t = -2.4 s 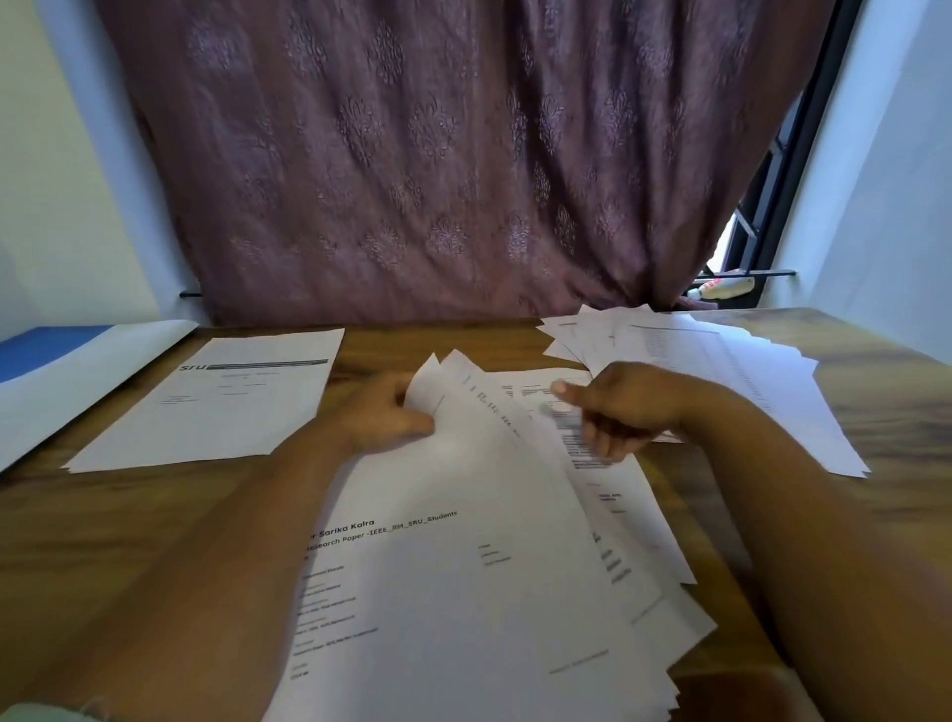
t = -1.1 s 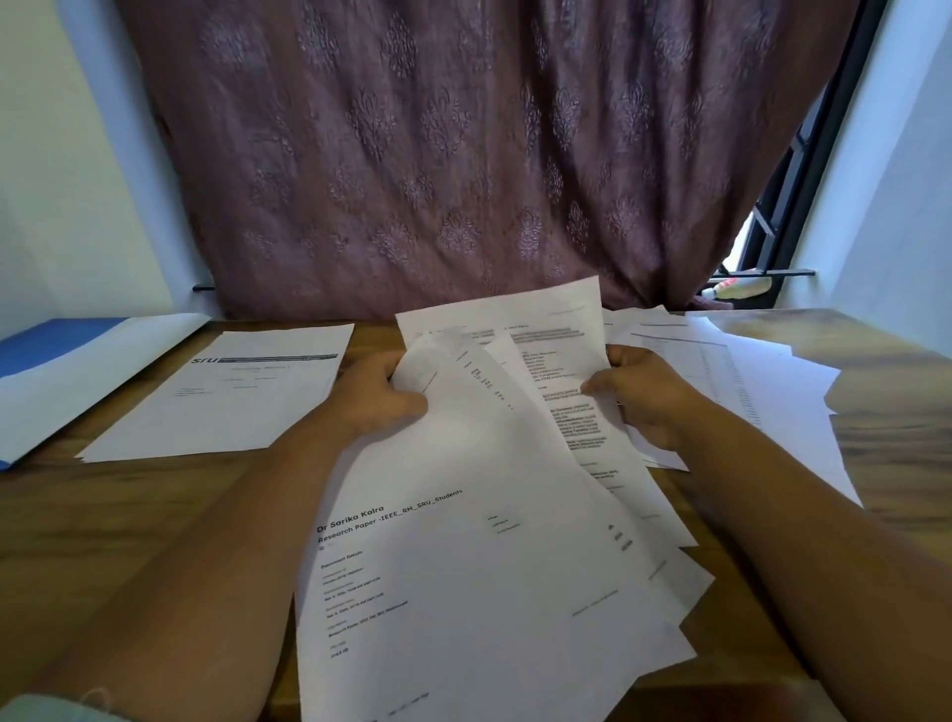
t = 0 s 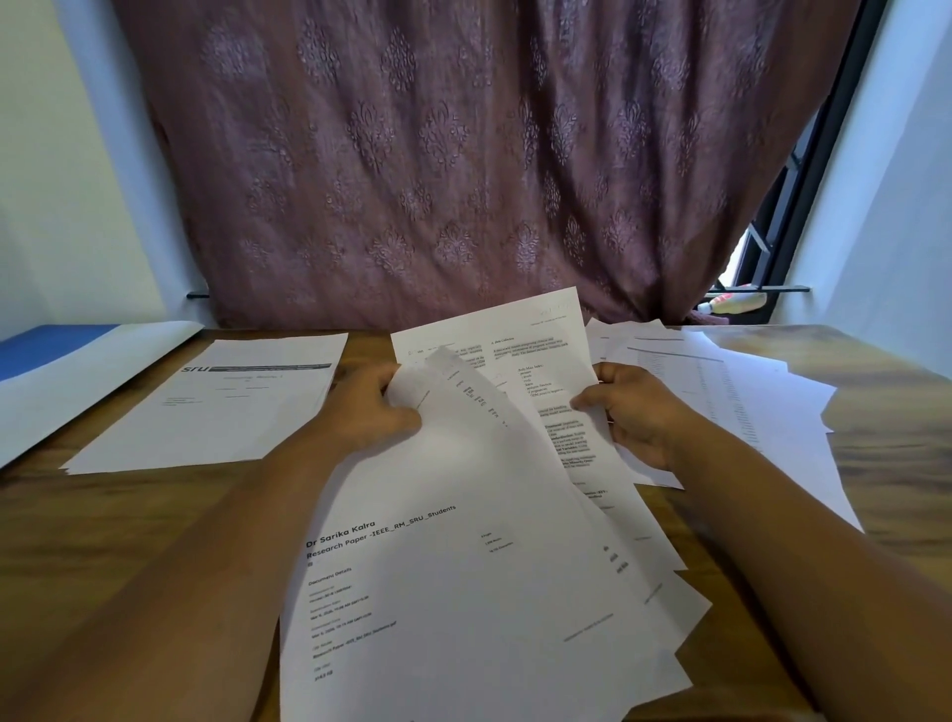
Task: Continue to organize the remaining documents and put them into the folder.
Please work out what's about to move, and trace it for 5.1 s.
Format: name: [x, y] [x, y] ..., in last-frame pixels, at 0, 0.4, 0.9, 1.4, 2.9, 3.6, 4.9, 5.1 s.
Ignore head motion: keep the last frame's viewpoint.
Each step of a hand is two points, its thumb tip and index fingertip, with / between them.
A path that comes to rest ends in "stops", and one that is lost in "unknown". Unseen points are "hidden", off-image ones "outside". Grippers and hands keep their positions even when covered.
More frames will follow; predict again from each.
research paper stack with title page: [461, 554] [459, 554] [464, 555] [465, 552] [464, 569] [465, 565] [492, 572] [491, 573]
two-column printed sheet with headings: [547, 399] [541, 411] [582, 447] [581, 450] [578, 458] [578, 454] [603, 409] [602, 400]
left hand: [418, 421]/[423, 395] [419, 428]/[425, 407] [431, 436]/[440, 398] [427, 435]/[440, 398] [461, 415]/[463, 383] [466, 415]/[466, 375] [460, 452]/[454, 414] [462, 455]/[453, 421]
right hand: [570, 398]/[565, 384] [572, 389]/[574, 379] [560, 393]/[565, 371] [539, 417]/[535, 419] [527, 391]/[525, 408] [538, 399]/[529, 404] [608, 434]/[612, 392] [609, 413]/[614, 375]

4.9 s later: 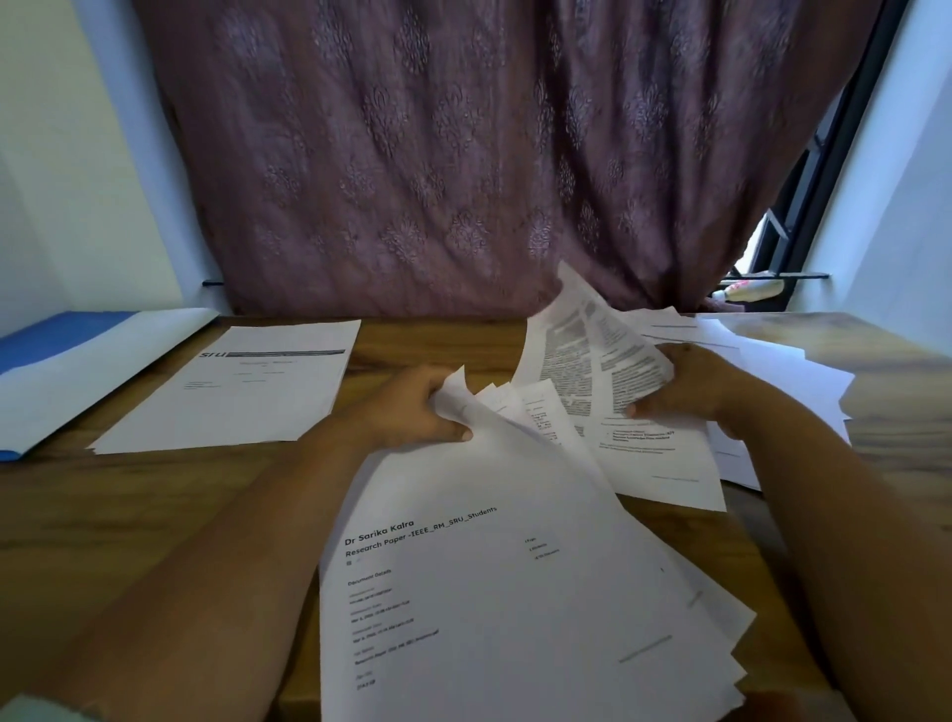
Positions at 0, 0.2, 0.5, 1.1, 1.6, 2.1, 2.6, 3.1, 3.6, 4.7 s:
research paper stack with title page: [506, 554] [504, 554] [504, 555] [502, 555] [501, 553] [501, 550] [490, 538] [466, 551] [466, 556] [466, 564]
two-column printed sheet with headings: [617, 395] [616, 386] [607, 380] [602, 364] [607, 353] [614, 335] [579, 324] [616, 512] [605, 528] [600, 530]
two-column sheet of dense text: hidden hidden hidden hidden hidden hidden hidden [544, 405] [544, 405] [552, 366]
left hand: [474, 437]/[467, 399] [476, 439]/[466, 405] [474, 437]/[469, 402] [473, 438]/[477, 402] [477, 438]/[472, 393] [469, 434]/[473, 378] [444, 379]/[444, 353] [447, 408]/[446, 390] [440, 439]/[454, 382] [441, 453]/[441, 412]
right hand: [622, 419]/[626, 378] [623, 399]/[628, 361] [621, 392]/[627, 361] [624, 377]/[632, 352] [631, 371]/[645, 344] [654, 345]/[660, 329] [622, 344]/[622, 330] [541, 472]/[526, 454] [544, 443]/[566, 387] [617, 370]/[615, 364]

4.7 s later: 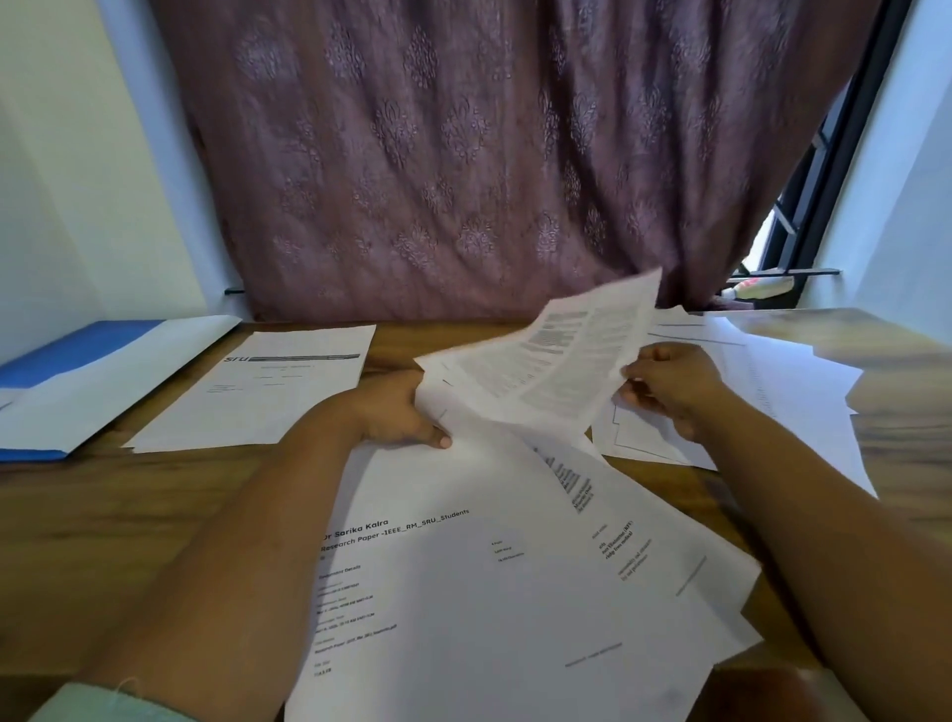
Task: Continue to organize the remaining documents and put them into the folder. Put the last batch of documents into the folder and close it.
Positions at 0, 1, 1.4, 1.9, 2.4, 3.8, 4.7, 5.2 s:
research paper stack with title page: [479, 554] [501, 525] [494, 513] [513, 356] [522, 311] [451, 386] [443, 385] [443, 385]
two-column printed sheet with headings: [607, 521] [617, 465] [603, 464] hidden hidden hidden hidden hidden
two-column sheet of dense text: [558, 365] [592, 318] hidden hidden hidden hidden hidden hidden
stack of printed table sheets: [751, 387] [751, 387] [751, 387] [751, 387] [751, 387] [751, 387] [765, 376] [774, 394]
left hand: [454, 449]/[453, 410] [452, 398]/[458, 358] [475, 389]/[446, 322] [414, 290]/[385, 299] [444, 283]/[387, 248] [379, 375]/[354, 349] [678, 368]/[626, 361] [671, 364]/[594, 350]
right hand: [623, 367]/[621, 362] [680, 317]/[665, 320] [561, 355]/[547, 366] [593, 316]/[599, 285] [619, 288]/[699, 241] [556, 361]/[565, 359] [723, 403]/[779, 378] [732, 329]/[774, 392]

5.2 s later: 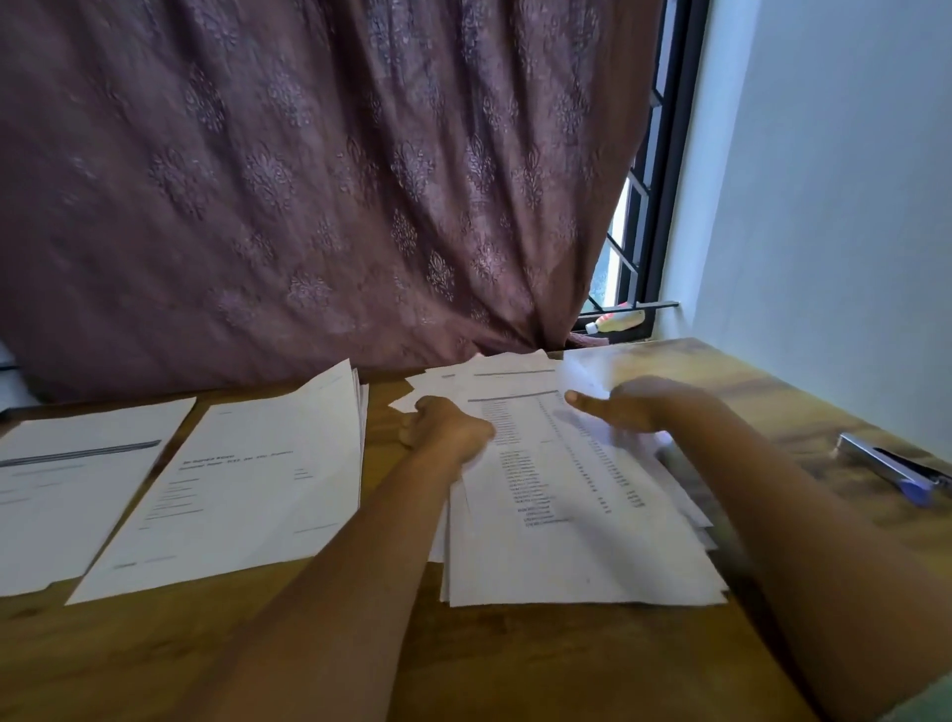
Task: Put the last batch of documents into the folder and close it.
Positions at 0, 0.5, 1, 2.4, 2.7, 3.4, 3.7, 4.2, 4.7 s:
stack of printed table sheets: [558, 484] [544, 536] [563, 512] [501, 392] [475, 402] outside outside outside outside
left hand: [510, 423]/[442, 409] [521, 450]/[461, 419] [536, 431]/[445, 413] [409, 346]/[374, 322] [374, 368]/[364, 343] outside/[93, 546] [337, 555]/[331, 520] [354, 575]/[345, 484] [311, 569]/[309, 568]
right hand: [561, 383]/[614, 439] [571, 472]/[608, 440] [630, 465]/[645, 432] [582, 376]/[639, 335] [590, 367]/[620, 337] [373, 645]/[377, 549] [395, 486]/[394, 474] [375, 518]/[382, 504] [380, 498]/[386, 487]

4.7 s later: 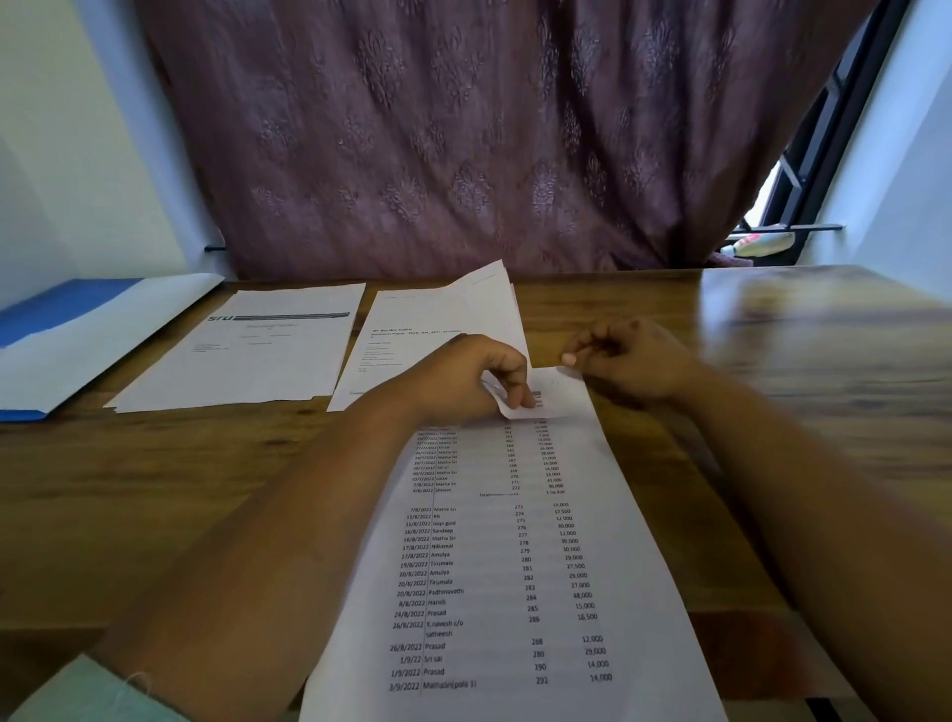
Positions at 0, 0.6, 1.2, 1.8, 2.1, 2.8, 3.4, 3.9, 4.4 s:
stack of printed table sheets: [509, 536] [505, 525] [502, 527] [519, 513] [531, 531] [531, 546] [370, 634] [519, 571] [521, 563]
sheet with long printed table: hidden hidden hidden [581, 353] [628, 412] [681, 207] [535, 556] [519, 571] [521, 563]
left hand: [511, 410]/[515, 406] [518, 407]/[511, 387] [511, 410]/[526, 401] [524, 395]/[520, 350] [517, 396]/[518, 355] [512, 412]/[520, 348] [486, 370]/[483, 379] [474, 416]/[485, 410] [467, 416]/[486, 398]
right hand: [563, 364]/[566, 357] [545, 345]/[559, 366] [556, 377]/[561, 358] [569, 331]/[587, 342] [621, 406]/[606, 402] [782, 237]/[771, 236] [572, 456]/[615, 473] [560, 363]/[567, 368] [564, 348]/[568, 352]

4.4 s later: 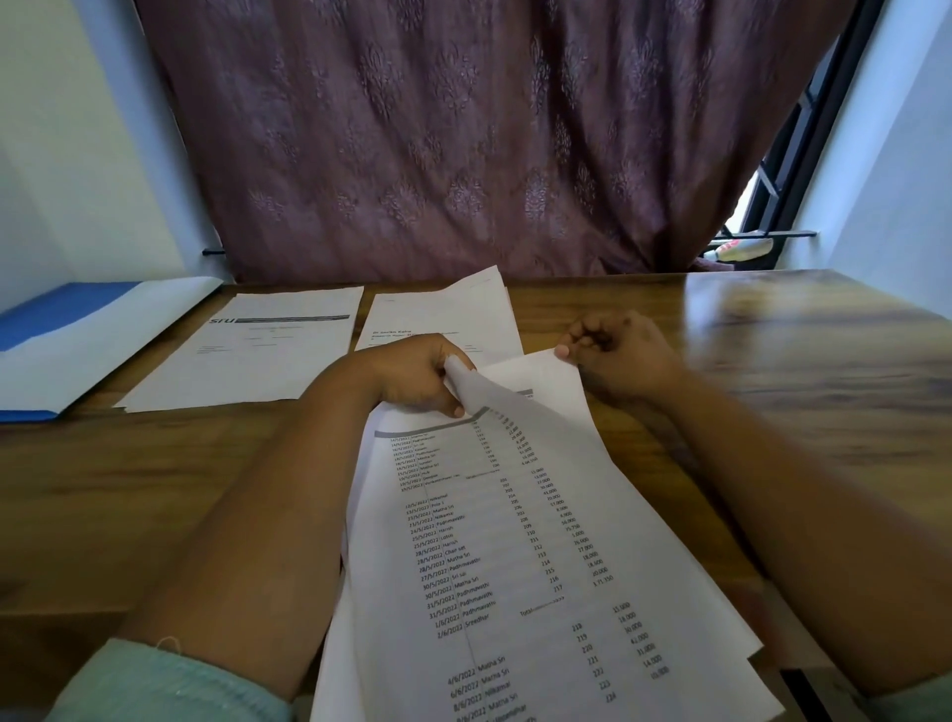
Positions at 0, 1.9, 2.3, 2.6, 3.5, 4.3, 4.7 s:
stack of printed table sheets: [521, 551] [473, 562] [501, 532] [498, 533] [501, 536] [503, 534] [488, 545]
sheet with long printed table: [521, 551] [465, 562] hidden hidden hidden hidden hidden
sheet with two-section printed table: [550, 380] [572, 485] [561, 560] [557, 560] [561, 535] [558, 517] hidden
sheet with short printed table: hidden hidden hidden [551, 395] [591, 378] [654, 256] [512, 498]
left hand: [468, 413]/[486, 396] [466, 384]/[471, 383] [458, 415]/[474, 401] [457, 414]/[474, 406] [468, 404]/[471, 368] [440, 410]/[450, 401] [459, 353]/[454, 338]
right hand: [559, 348]/[563, 352] [567, 417]/[583, 408] [563, 376]/[564, 404] [551, 376]/[555, 366] [594, 405]/[567, 380] [658, 312]/[658, 326] [548, 448]/[549, 393]

